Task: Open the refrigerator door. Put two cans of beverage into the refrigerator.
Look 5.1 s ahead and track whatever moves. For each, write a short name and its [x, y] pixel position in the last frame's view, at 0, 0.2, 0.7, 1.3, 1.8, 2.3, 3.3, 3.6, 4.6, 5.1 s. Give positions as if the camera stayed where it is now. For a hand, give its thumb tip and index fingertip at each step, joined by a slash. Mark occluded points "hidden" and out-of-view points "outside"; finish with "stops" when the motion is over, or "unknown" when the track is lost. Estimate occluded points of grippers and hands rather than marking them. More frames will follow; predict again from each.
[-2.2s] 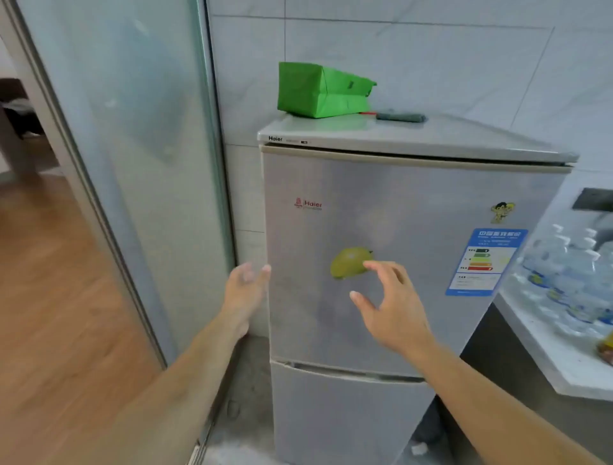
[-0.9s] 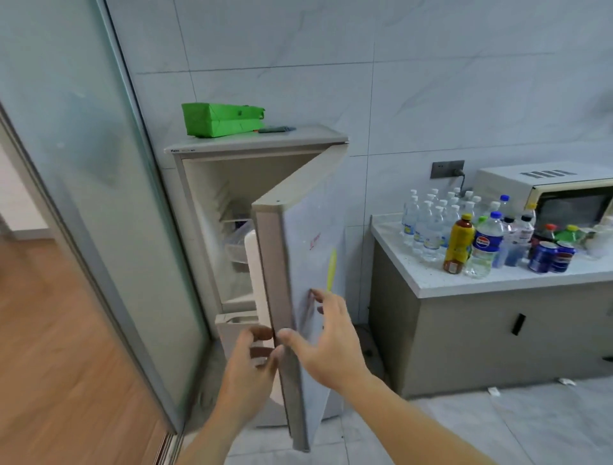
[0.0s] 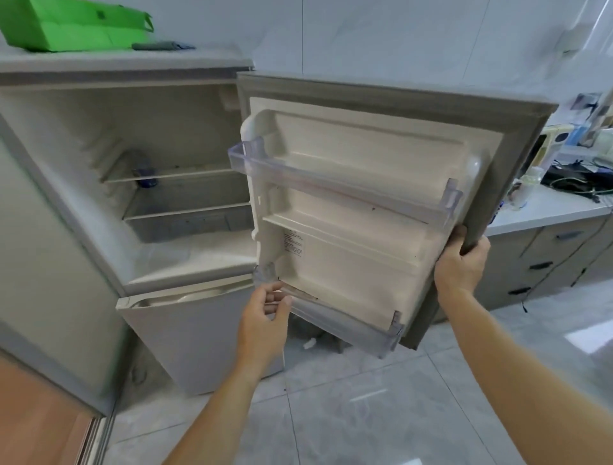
silver upper refrigerator door: [364, 216] [370, 205] [339, 179] [317, 218] stops
blue Pepsi can: [472, 211] [472, 211] [472, 211] [472, 211] [472, 211] [472, 211] [475, 218] [489, 242] [500, 463] [295, 410]
blue Pepsi can: [490, 209] [490, 209] [490, 209] [490, 209] [490, 209] [490, 209] [499, 206] [502, 220] [491, 376] [324, 333]
left hand: [289, 296]/[287, 282] [304, 282]/[302, 270] [376, 253]/[374, 243] [423, 237]/[426, 229] [485, 238]/[484, 225] [503, 215]/[477, 204] [493, 215]/[474, 212] [503, 229]/[480, 235] [523, 436]/[479, 445] [317, 385]/[272, 400]
right hand: [465, 227]/[464, 232] [468, 204]/[464, 210] [439, 171]/[435, 175] [443, 178]/[445, 179] [509, 232]/[513, 232] [526, 218]/[528, 215] [494, 212]/[494, 199] [499, 223]/[488, 213] [493, 392]/[450, 368] [312, 348]/[298, 320]

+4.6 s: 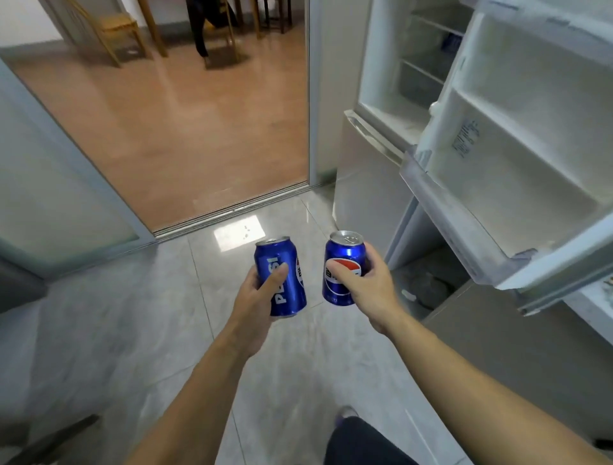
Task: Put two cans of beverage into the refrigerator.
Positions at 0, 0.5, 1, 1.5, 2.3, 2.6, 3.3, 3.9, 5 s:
blue Pepsi can: [280, 277] [288, 152] [311, 73] [357, 40] [379, 23] [381, 25] [396, 21] [417, 33] [411, 24]
blue Pepsi can: [344, 268] [337, 156] [363, 103] [404, 69] [439, 50] [440, 49] [445, 44] stops
left hand: [290, 268]/[287, 259] [297, 149]/[290, 146] [320, 78]/[319, 72] [363, 47]/[365, 46] [387, 32]/[387, 38] [391, 39]/[387, 38] [407, 37]/[403, 32] [385, 37]/[389, 40] [347, 123]/[348, 121]
right hand: [328, 267]/[343, 242] [324, 146]/[342, 133] [347, 89]/[370, 82] [390, 51]/[410, 55] [427, 41]/[441, 39] [434, 41]/[441, 45] [392, 60]/[411, 44] [409, 47]/[431, 42] [374, 148]/[381, 150]

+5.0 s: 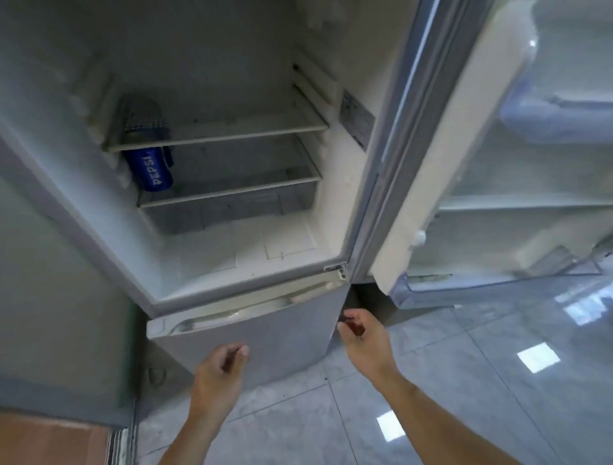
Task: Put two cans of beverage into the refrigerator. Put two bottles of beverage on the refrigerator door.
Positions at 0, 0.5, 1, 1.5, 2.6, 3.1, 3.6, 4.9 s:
small red-capped cola bottle: hidden [581, 167] [581, 167] [581, 167] [581, 167] [583, 165] [602, 171] outside
small green bottle with yellow cap: hidden [599, 168] [599, 168] [599, 168] [599, 168] [599, 168] [599, 168] outside
left hand: [243, 350]/[247, 348] [385, 461]/[386, 454] [441, 459]/[434, 456] [548, 389]/[538, 390] [579, 245]/[571, 241] [600, 173]/[573, 156] [611, 175]/[595, 166] outside
right hand: [340, 326]/[343, 316] outside outside outside outside [612, 172]/[610, 158] [598, 175]/[596, 162] outside

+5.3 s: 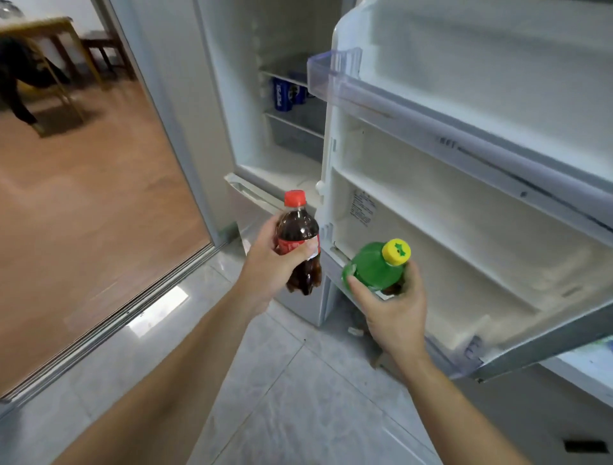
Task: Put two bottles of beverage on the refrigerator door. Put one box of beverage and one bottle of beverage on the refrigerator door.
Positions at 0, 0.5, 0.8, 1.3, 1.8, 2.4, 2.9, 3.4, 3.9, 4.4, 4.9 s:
small red-capped cola bottle: [299, 244] [340, 234] [336, 234] [333, 228] stops
small green bottle with yellow cap: [374, 268] [361, 245] [356, 248] stops
left hand: [317, 244]/[301, 215] [340, 243]/[340, 217] [338, 227]/[343, 204] [332, 229]/[329, 205] [431, 432]/[439, 414] outside outside outside outside outside outside
right hand: [349, 277]/[378, 254] [342, 252]/[368, 239] [332, 251]/[359, 242] [347, 260]/[377, 242] outside outside outside outside outside outside outside

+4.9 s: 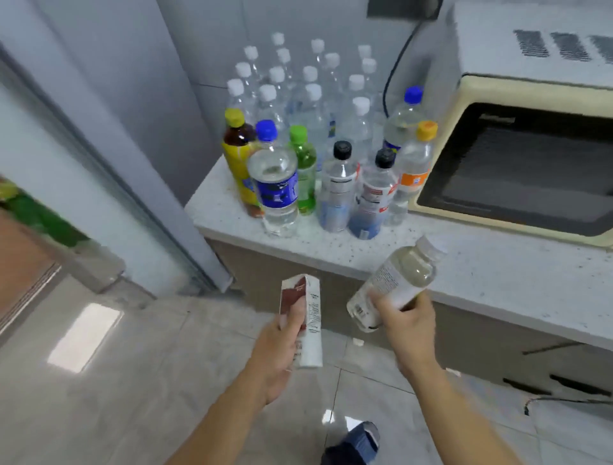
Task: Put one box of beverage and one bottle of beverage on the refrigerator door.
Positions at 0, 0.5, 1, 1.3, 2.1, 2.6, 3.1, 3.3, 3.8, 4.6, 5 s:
white and red drink carton: [301, 320] [2, 404] outside outside [60, 232] [69, 241] [71, 237] [48, 234] stops
pale yellow drink bottle with white cap: [395, 285] [135, 348] outside [54, 222] [81, 249] [77, 249] [90, 246] [79, 245] [83, 252] stops
left hand: [306, 303]/[320, 312] outside/[47, 369] outside outside [46, 229]/[70, 209] [46, 241]/[73, 219] [51, 237]/[70, 209] [29, 229]/[36, 201] [30, 290]/[15, 253] [194, 372]/[194, 348] [280, 275]/[276, 247]
right hand: [370, 293]/[388, 282] [89, 389]/[115, 354] outside [21, 246]/[31, 210] [46, 247]/[73, 218] [45, 244]/[64, 221] [56, 241]/[87, 216] [49, 248]/[76, 216] [64, 316]/[66, 293] [284, 436]/[295, 420] [351, 321]/[367, 301]

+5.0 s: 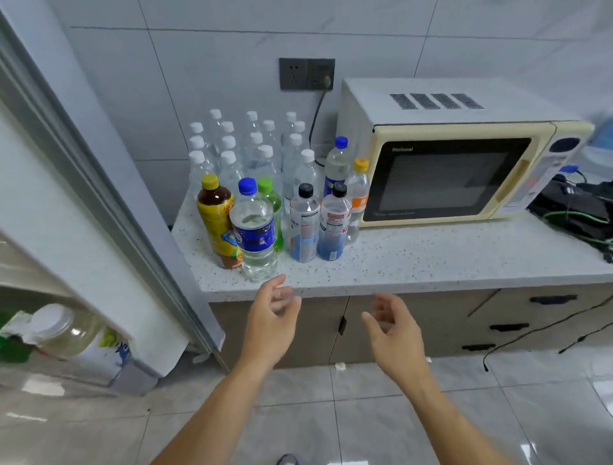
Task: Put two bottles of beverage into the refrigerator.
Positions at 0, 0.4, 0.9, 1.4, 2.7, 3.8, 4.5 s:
black-capped bottle with grapefruit label: [304, 223] [304, 223] [305, 222] [308, 239] outside outside outside
black-capped bottle with white and dark blue label: [333, 222] [333, 222] [334, 221] [350, 233] [249, 452] outside outside
left hand: [297, 297]/[288, 275] [322, 224]/[291, 183] [319, 191]/[313, 189] [334, 236]/[306, 211] outside outside outside
right hand: [364, 315]/[371, 295] [341, 226]/[358, 207] [331, 196]/[338, 192] [341, 227]/[354, 201] [221, 450]/[212, 450] outside outside

